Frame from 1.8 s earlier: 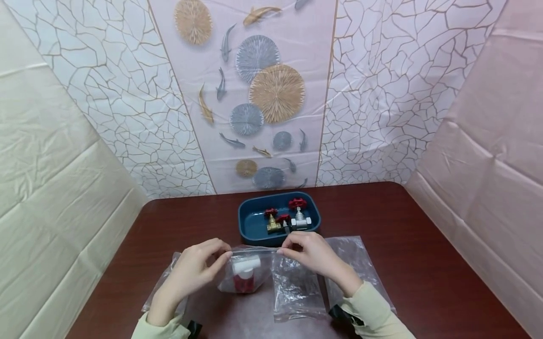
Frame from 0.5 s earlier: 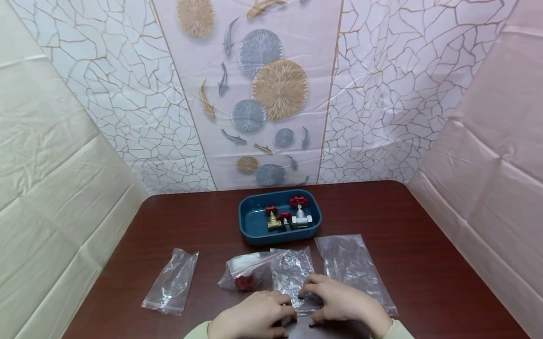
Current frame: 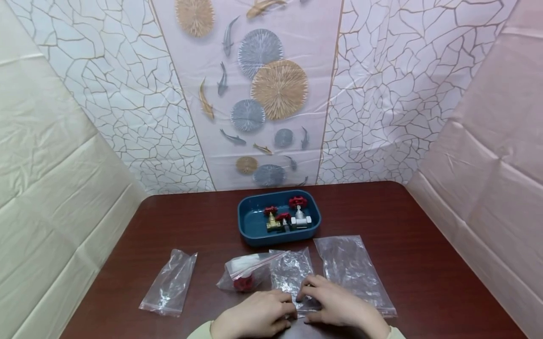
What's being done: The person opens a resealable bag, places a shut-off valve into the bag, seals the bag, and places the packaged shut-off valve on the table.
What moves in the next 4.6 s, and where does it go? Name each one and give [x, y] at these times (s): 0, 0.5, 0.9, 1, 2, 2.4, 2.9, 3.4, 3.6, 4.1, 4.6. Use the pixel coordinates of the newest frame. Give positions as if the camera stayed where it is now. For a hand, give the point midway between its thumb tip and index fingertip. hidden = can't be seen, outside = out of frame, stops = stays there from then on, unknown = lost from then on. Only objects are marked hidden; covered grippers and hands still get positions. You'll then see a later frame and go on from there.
clear resealable plastic bag: [293, 279] [292, 279] [291, 276] [290, 272] [282, 268] [281, 266] [281, 266] [279, 267] [278, 266] [279, 264] [279, 257]
left hand: [299, 319] [295, 315] [288, 295] [288, 282] [285, 262] [285, 258] [285, 259] [278, 250] [272, 246] [266, 242] [271, 237]
right hand: [305, 309] [307, 305] [304, 292] [303, 282] [292, 268] [291, 271] [289, 267] [289, 284] [288, 290] [289, 290] [286, 274]

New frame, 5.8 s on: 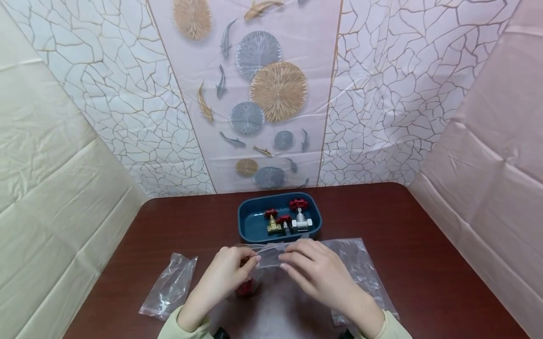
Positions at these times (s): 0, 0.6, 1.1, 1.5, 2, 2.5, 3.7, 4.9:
clear resealable plastic bag: [273, 256] [279, 267] [283, 268] [283, 269] [281, 266] stops
right hand: [285, 262] [289, 258] [297, 233] [285, 226] [280, 231] [285, 234] [281, 231] [283, 214]

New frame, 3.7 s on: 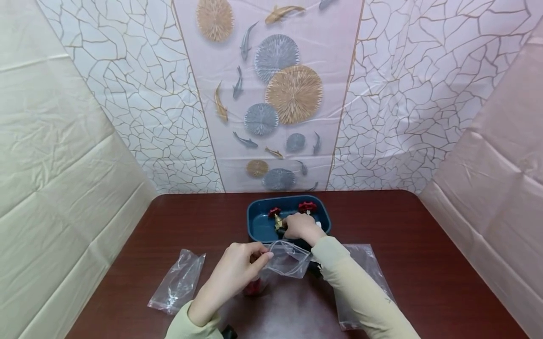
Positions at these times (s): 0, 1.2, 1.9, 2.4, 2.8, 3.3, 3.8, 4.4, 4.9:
clear resealable plastic bag: [288, 260] [291, 263] [292, 266] [292, 268] [294, 269] [292, 269] [292, 273] [287, 274] [286, 274]
black shut-off valve with red handle: hidden [292, 218] [292, 222] [296, 205] [295, 203] [289, 221] [284, 240] [287, 262] [290, 269]
right hand: [290, 233] [293, 216] [292, 220] [295, 201] [293, 200] [285, 220] [280, 241] [284, 262] [287, 267]

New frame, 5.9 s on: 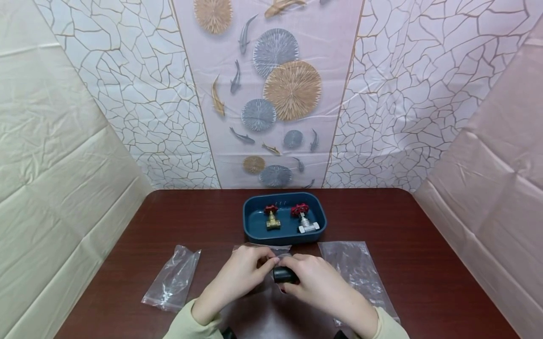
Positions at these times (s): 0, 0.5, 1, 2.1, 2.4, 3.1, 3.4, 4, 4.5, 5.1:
clear resealable plastic bag: [284, 271] [287, 272] [290, 270] [292, 277] stops
black shut-off valve with red handle: [286, 277] [288, 281] [289, 283] [293, 286] stops
left hand: [284, 261] [286, 267] [289, 270] [289, 274] stops
right hand: [286, 276] [287, 280] [293, 286] [294, 276] [301, 265] [291, 271] [296, 268] [296, 268] [312, 278] [316, 281]

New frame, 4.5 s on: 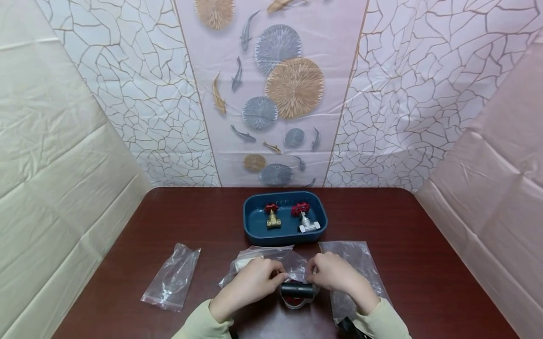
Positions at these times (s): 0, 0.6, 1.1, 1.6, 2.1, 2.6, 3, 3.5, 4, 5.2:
left hand: [292, 274] [292, 275] [292, 281] [291, 286] [289, 282] [292, 279] [292, 283] [294, 277] [290, 271] [295, 271]
right hand: [313, 278] [317, 281] [314, 279] [318, 280] [319, 281] [319, 276] [320, 278] [321, 276] [321, 271] [320, 263]

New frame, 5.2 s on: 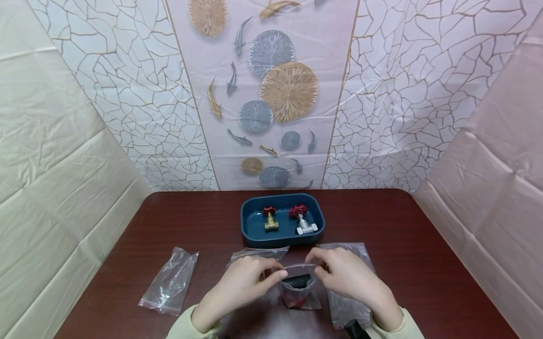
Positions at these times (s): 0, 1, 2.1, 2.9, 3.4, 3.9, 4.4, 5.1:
left hand: [291, 272] [281, 269] [272, 276] [275, 274] [276, 275] [276, 274] [275, 278] [281, 280]
right hand: [316, 264] [319, 280] [324, 283] [324, 280] [325, 285] [318, 280] [321, 283] [314, 283]

